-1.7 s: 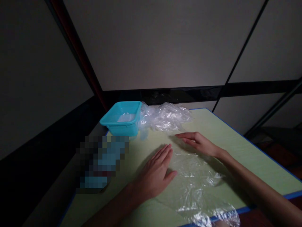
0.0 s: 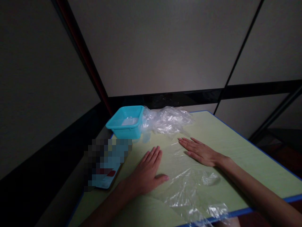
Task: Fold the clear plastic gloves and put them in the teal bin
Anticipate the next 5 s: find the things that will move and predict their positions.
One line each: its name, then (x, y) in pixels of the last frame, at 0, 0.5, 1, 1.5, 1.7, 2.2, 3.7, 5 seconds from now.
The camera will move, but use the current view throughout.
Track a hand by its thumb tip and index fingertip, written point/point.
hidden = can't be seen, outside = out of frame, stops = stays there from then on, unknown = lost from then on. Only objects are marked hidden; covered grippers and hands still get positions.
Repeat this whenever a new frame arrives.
left hand: (166, 177)/(162, 153) (197, 156)/(184, 141) (182, 159)/(175, 144) (164, 162)/(159, 148) (165, 163)/(159, 147) (163, 162)/(157, 147) (163, 162)/(157, 147) (161, 162)/(153, 146)

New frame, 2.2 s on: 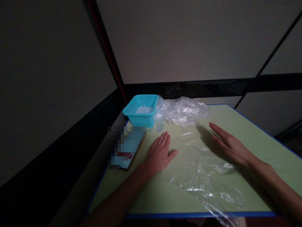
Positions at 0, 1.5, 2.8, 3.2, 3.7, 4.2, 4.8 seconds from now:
clear plastic glove: (197, 169) (195, 168) (198, 168) (203, 171) (203, 168) (200, 166) (198, 159)
left hand: (177, 151)/(171, 137) (176, 151)/(171, 137) (174, 152)/(166, 135) (208, 163)/(196, 137) (230, 174)/(211, 146) (191, 162)/(184, 141) (187, 154)/(179, 136)
right hand: (213, 139)/(209, 124) (220, 163)/(216, 142) unknown

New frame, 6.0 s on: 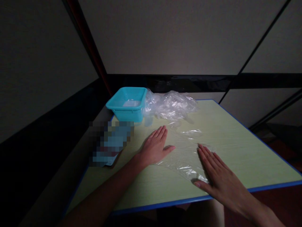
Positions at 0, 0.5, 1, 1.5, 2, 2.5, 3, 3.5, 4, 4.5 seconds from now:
clear plastic glove: (184, 153) (184, 153) (184, 154) (183, 154) (183, 154) (181, 151) (184, 154) (182, 155) (181, 161) (180, 161)
left hand: (175, 147)/(167, 130) (175, 148)/(167, 130) (174, 148)/(167, 130) (173, 148)/(167, 130) (166, 147)/(162, 129) (216, 174)/(203, 146) (184, 155)/(175, 138) (161, 150)/(154, 135) (161, 162)/(150, 144) (160, 164)/(150, 145)
right hand: (195, 182)/(199, 150) (199, 186)/(202, 152) (204, 178)/(202, 152) (202, 183)/(202, 153) (203, 183)/(202, 154) (202, 182)/(202, 154) (202, 182)/(202, 154) (203, 182)/(201, 154) (207, 187)/(202, 158) (199, 160)/(190, 135)

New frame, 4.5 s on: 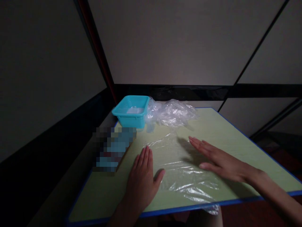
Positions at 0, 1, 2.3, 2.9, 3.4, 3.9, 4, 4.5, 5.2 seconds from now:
left hand: (162, 170)/(152, 151) (163, 165)/(153, 145) (156, 154)/(152, 139) (147, 144)/(148, 136) (147, 144)/(150, 142) (150, 143)/(153, 143) (150, 144)/(153, 145) (154, 151)/(159, 149) (165, 168)/(174, 156)
right hand: (200, 166)/(191, 141) (175, 151)/(170, 134) (176, 148)/(171, 132) (178, 139)/(173, 134) (178, 137)/(172, 132) (177, 137)/(173, 132) (177, 138)/(174, 134) (180, 133)/(176, 127) (183, 131)/(178, 129)

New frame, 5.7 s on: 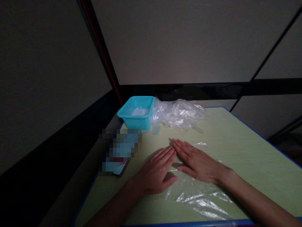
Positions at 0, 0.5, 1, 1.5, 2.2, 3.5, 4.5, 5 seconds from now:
clear plastic glove: (189, 180) (188, 181) (188, 181) (188, 181) (188, 182) (184, 170) (184, 164) (181, 162)
left hand: (176, 179)/(178, 154) (174, 183)/(175, 155) (159, 180)/(162, 154) (157, 176)/(162, 155) (153, 177)/(160, 156) (152, 170)/(161, 164) (155, 172)/(162, 170) (154, 173)/(162, 171)
right hand: (178, 170)/(172, 145) (179, 173)/(174, 147) (179, 173)/(174, 146) (181, 171)/(174, 146) (192, 150)/(181, 141) (201, 176)/(199, 176) (200, 162)/(196, 165) (202, 195)/(188, 172)

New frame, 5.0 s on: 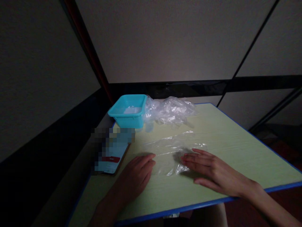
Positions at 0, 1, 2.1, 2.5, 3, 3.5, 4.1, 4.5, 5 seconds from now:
left hand: (148, 168)/(157, 165) (198, 199)/(187, 163) (194, 201)/(187, 165) (183, 203)/(183, 168) (181, 187)/(177, 158) (182, 167)/(171, 147) (147, 167)/(143, 149) (152, 176)/(158, 159) (155, 183)/(161, 165)

